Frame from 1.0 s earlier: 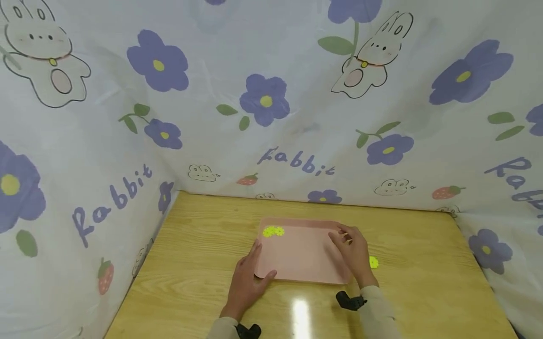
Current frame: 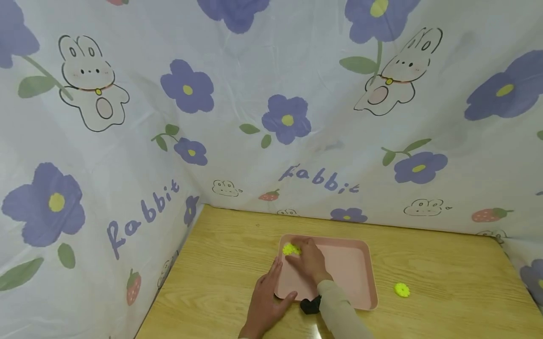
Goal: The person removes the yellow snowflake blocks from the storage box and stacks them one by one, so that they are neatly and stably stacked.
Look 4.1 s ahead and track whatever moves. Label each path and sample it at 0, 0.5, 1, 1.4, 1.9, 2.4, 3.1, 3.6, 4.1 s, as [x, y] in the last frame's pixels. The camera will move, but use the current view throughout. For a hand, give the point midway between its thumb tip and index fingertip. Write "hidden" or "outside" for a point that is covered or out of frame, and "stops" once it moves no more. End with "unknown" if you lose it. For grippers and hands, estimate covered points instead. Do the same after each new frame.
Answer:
yellow snowflake block: [295, 250] [293, 251] [296, 254] [308, 255] [331, 259] [355, 265] [410, 282] [408, 285] [405, 285]
right hand: [282, 247] [280, 250] [286, 253] [298, 253] [320, 257] [345, 263] [396, 278] stops

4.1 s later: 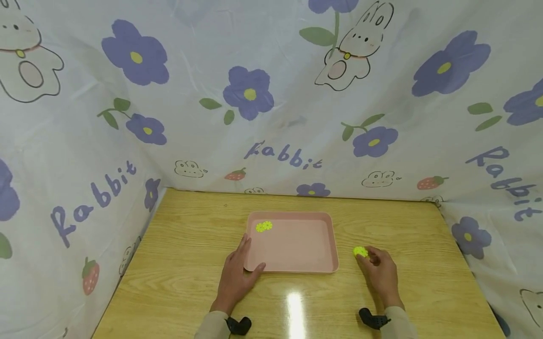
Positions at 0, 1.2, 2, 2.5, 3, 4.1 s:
yellow snowflake block: [267, 225] [267, 225] [267, 225] [266, 228] [272, 241] [273, 245]
right hand: [352, 249] [321, 228] [263, 224] [257, 229] [266, 235] [264, 244]

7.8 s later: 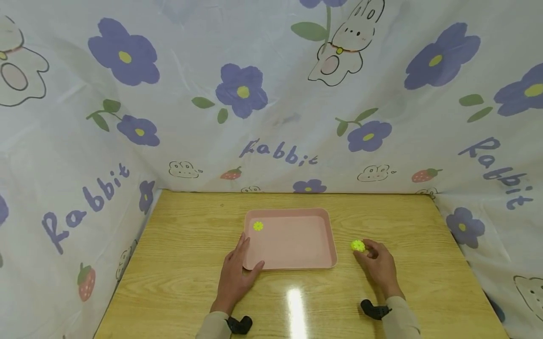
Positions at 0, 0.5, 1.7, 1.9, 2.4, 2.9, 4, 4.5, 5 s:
yellow snowflake block: [258, 226] [258, 226] [259, 228] [259, 230] [253, 236] [254, 237] [300, 231] [344, 231] [365, 243]
right hand: [350, 244] [317, 217] [250, 228] [250, 229] [248, 234] [244, 236] [290, 231] [333, 231] [355, 243]

